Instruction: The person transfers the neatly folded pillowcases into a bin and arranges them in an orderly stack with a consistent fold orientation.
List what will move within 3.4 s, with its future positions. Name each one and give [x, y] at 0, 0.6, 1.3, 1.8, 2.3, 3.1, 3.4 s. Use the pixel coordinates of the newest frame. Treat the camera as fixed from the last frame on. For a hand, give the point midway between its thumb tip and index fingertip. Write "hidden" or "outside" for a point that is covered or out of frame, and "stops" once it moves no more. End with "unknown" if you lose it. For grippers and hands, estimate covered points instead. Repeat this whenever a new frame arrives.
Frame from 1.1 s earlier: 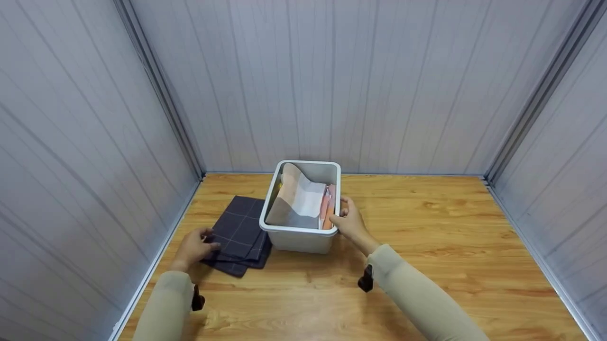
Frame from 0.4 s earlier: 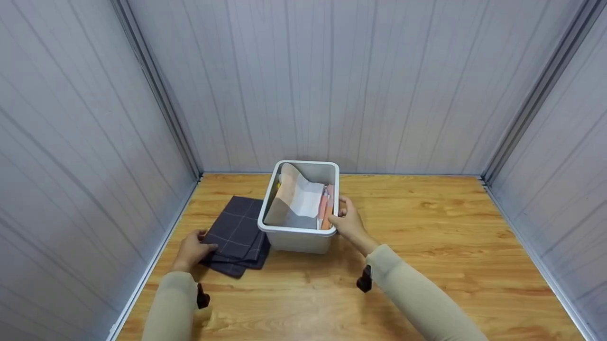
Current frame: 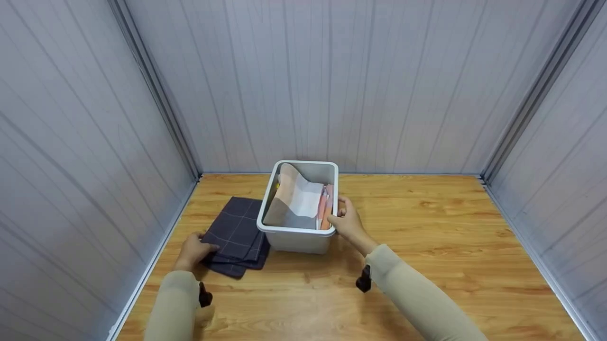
dark checked folded pillowcase: [234, 236] [237, 235] [236, 228] [233, 218] [228, 211] [220, 196] [220, 187]
left hand: [208, 239] [212, 235] [215, 214] [214, 199] [214, 188] [211, 167] [211, 157]

